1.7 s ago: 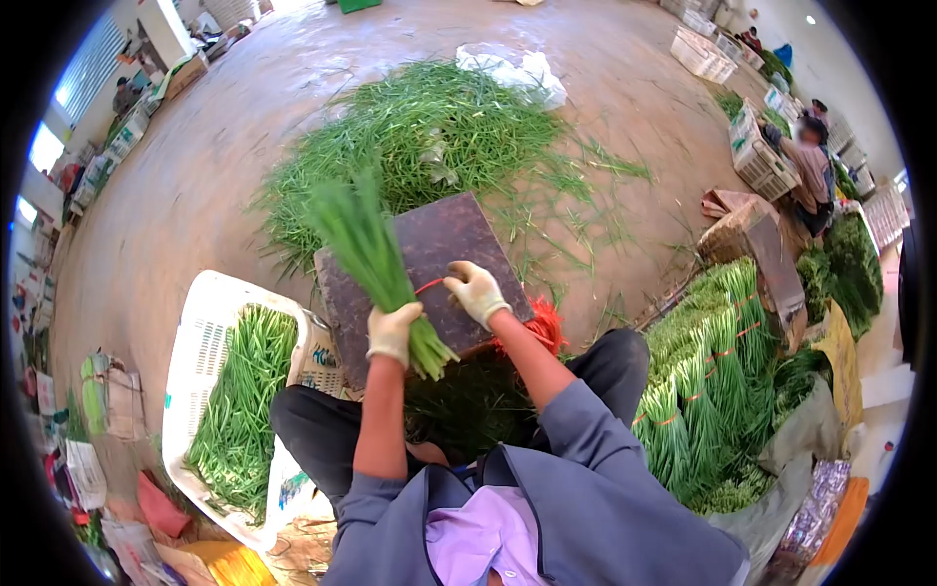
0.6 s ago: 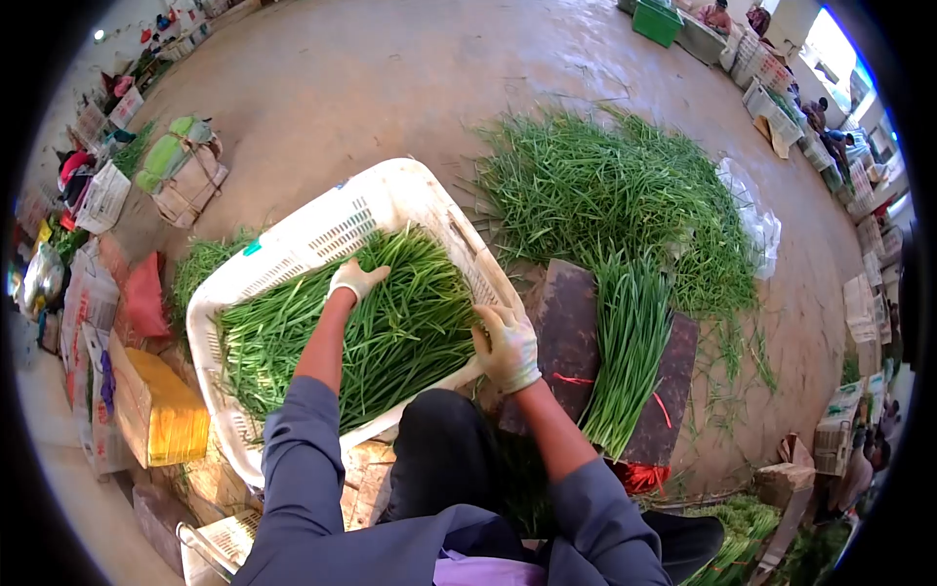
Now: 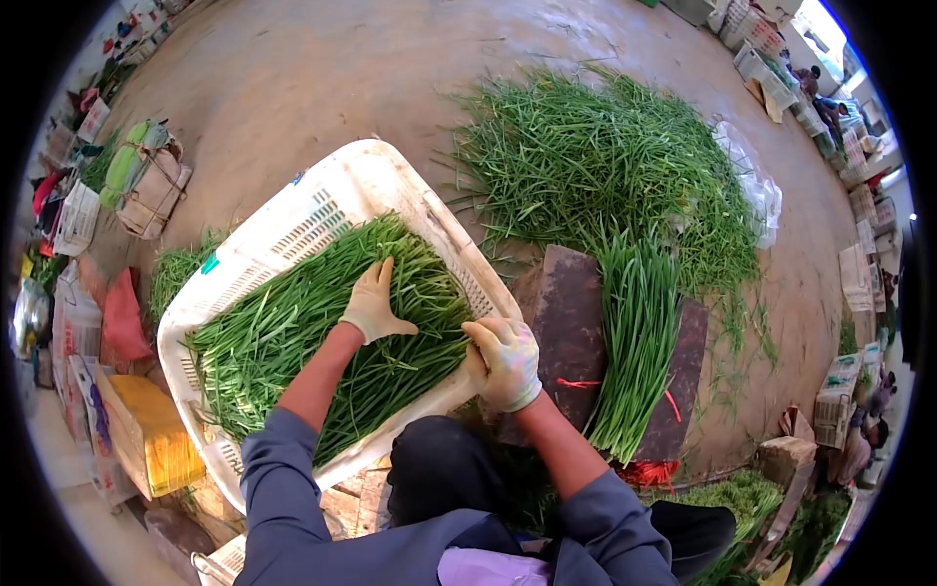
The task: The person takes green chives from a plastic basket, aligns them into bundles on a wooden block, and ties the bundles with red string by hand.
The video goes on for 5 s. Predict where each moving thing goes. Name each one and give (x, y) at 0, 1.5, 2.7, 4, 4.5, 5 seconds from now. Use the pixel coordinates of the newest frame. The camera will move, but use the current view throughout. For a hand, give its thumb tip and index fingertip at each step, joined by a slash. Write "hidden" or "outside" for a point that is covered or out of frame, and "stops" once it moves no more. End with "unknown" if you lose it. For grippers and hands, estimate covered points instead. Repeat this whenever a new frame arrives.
bunch of green chives: (395, 286) (341, 319) (579, 466) (470, 506) (455, 500) (461, 421)
white plastic basket: (337, 322) (297, 363) stops
few loose chive stalks: hidden hidden hidden (557, 531) (599, 531) hidden
left hand: (412, 326)/(386, 257) (335, 323)/(359, 304) (534, 509)/(611, 468) (473, 494)/(488, 473) (477, 490)/(484, 463) (456, 399)/(470, 380)
right hand: (476, 344)/(471, 327) (319, 351)/(373, 257) (696, 451)/(718, 415) (571, 540)/(573, 530) (622, 533)/(612, 534) (611, 497)/(612, 487)

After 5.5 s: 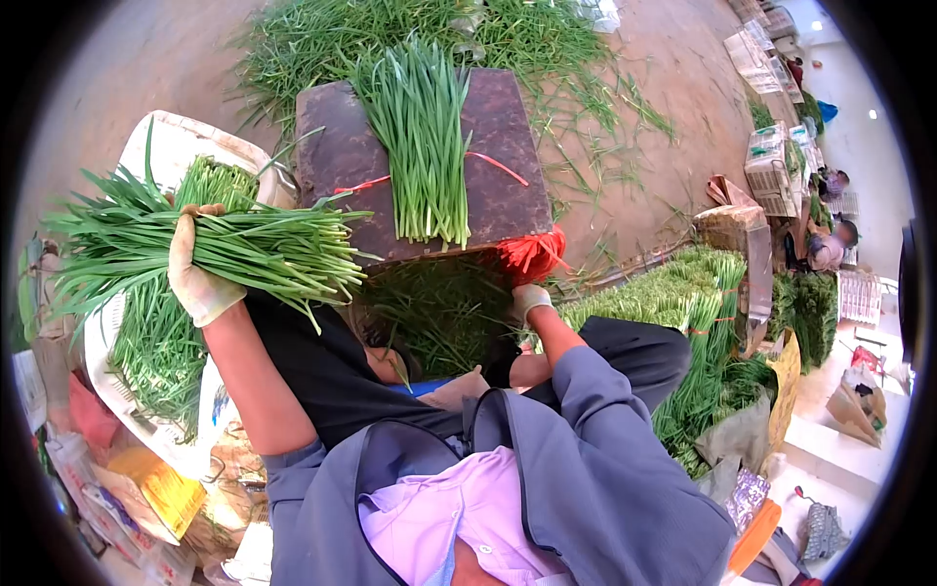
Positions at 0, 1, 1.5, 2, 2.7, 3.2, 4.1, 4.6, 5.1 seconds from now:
bunch of green chives: (212, 242) (293, 397) (281, 325) (213, 315) (258, 324) (258, 314) (244, 300) (240, 284) (266, 335)
few loose chive stalks: hidden (331, 269) (380, 283) (543, 306) hidden hidden (520, 275) (525, 349) (390, 316)
left hand: (180, 224)/(193, 207) (247, 400)/(264, 352) (298, 340)/(287, 285) (159, 318)/(154, 294) (189, 306)/(187, 275) (160, 313)/(170, 303) (150, 327)/(159, 307) (161, 308)/(167, 289) (256, 310)/(239, 259)
right hand: (516, 304)/(518, 302) (382, 305)/(380, 282) (367, 358)/(381, 296) (557, 277)/(539, 285) (428, 352)/(424, 339) (409, 329)/(413, 274) (505, 271)/(481, 266) (521, 321)/(507, 325) (389, 387)/(395, 307)

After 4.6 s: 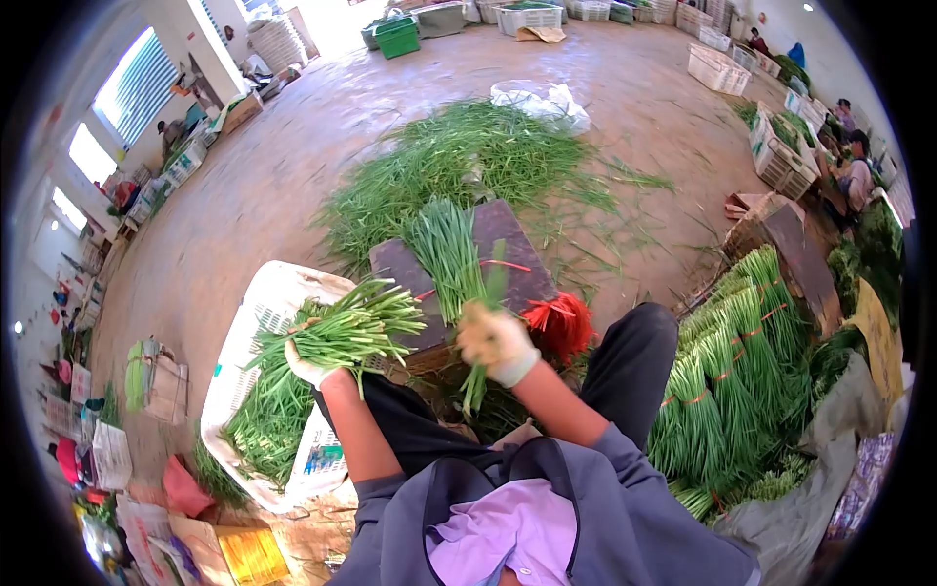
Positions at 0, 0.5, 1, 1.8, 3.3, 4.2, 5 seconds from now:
bunch of green chives: (337, 334) (344, 324) (335, 336) (336, 330) (359, 309) (350, 340) (404, 288)
few loose chive stalks: (486, 330) (396, 304) (489, 307) (474, 294) (410, 292) (459, 289) hidden
left hand: (288, 340)/(293, 329) (341, 319)/(335, 300) (303, 325)/(312, 316) (302, 314)/(312, 305) (318, 313)/(336, 292) (287, 317)/(308, 287) (422, 306)/(417, 274)
right hand: (473, 308)/(469, 316) (395, 336)/(403, 308) (476, 304)/(470, 306) (447, 312)/(448, 303) (403, 310)/(409, 293) (462, 294)/(457, 293) (417, 361)/(414, 319)

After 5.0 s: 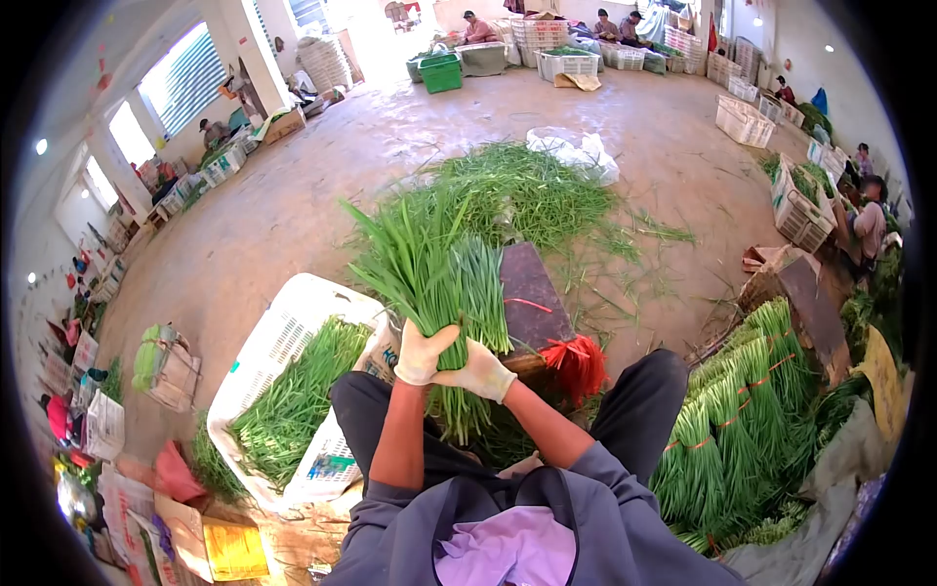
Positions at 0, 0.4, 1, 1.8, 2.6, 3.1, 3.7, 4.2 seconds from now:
bunch of green chives: (435, 311) (485, 313) (427, 345) (403, 351) (380, 347) (355, 351) (375, 338) (447, 329)
left hand: (451, 328)/(448, 299) (410, 329)/(400, 321) (424, 320)/(427, 307) (393, 317)/(397, 314) (357, 322)/(363, 310) (308, 321)/(317, 314) (371, 335)/(387, 327) (454, 337)/(444, 324)
right hand: (439, 380)/(439, 342) (475, 355)/(471, 337) (443, 405)/(440, 377) (506, 332)/(500, 325) (464, 350)/(470, 328) (462, 381)/(465, 364) (460, 396)/(467, 335) (446, 360)/(454, 345)

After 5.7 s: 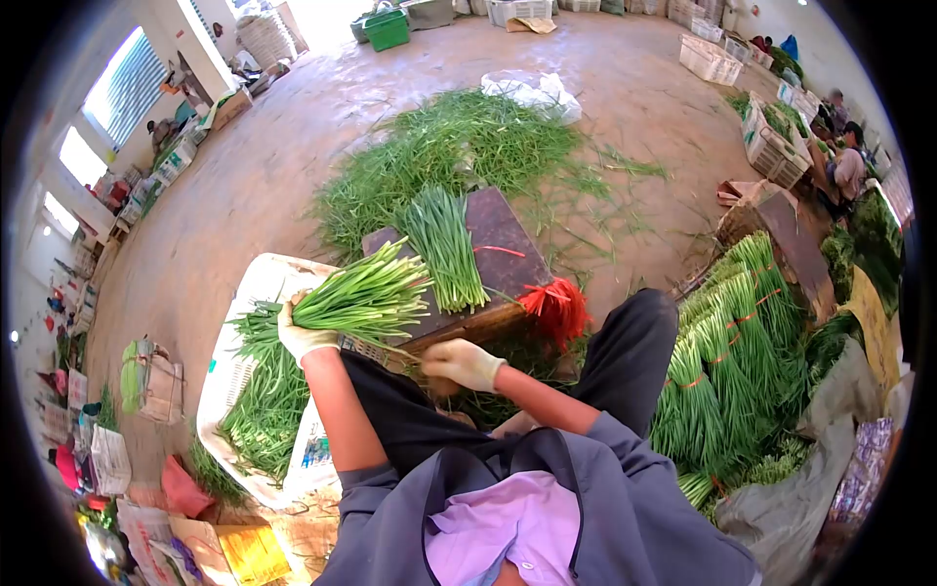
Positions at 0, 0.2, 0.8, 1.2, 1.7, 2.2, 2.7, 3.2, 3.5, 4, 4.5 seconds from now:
bunch of green chives: (337, 305) (338, 304) (340, 305) (349, 308) (328, 319) (337, 330) (344, 315) (354, 308) (353, 305) (357, 304) (363, 301)
left hand: (285, 302)/(293, 301) (287, 305)/(296, 302) (285, 315)/(294, 307) (297, 307)/(308, 299) (274, 319)/(282, 312) (290, 320)/(289, 295) (320, 300)/(320, 280) (314, 294)/(310, 280) (312, 295)/(308, 281) (320, 296)/(318, 281) (327, 292)/(325, 278)
right hand: (429, 374)/(427, 374) (441, 337)/(440, 322) (497, 269)/(495, 263) (427, 298)/(424, 277) (486, 362)/(471, 353) (441, 339)/(435, 327) (434, 353)/(436, 349) (425, 393)/(434, 359) (427, 374)/(428, 365) (445, 369)/(443, 372) (419, 371)/(413, 367)

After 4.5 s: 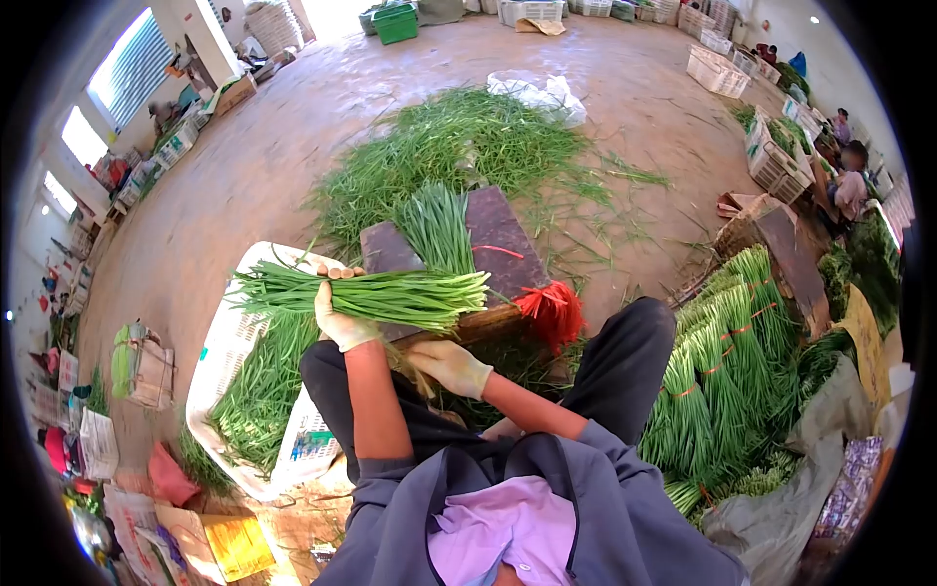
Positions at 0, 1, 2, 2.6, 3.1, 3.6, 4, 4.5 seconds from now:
right hand: (414, 369)/(407, 365) (480, 335)/(479, 331) (507, 387)/(514, 373) (457, 368)/(459, 346) (480, 350)/(481, 342) (465, 312)/(480, 297) (472, 310)/(477, 302) (486, 304)/(488, 300)

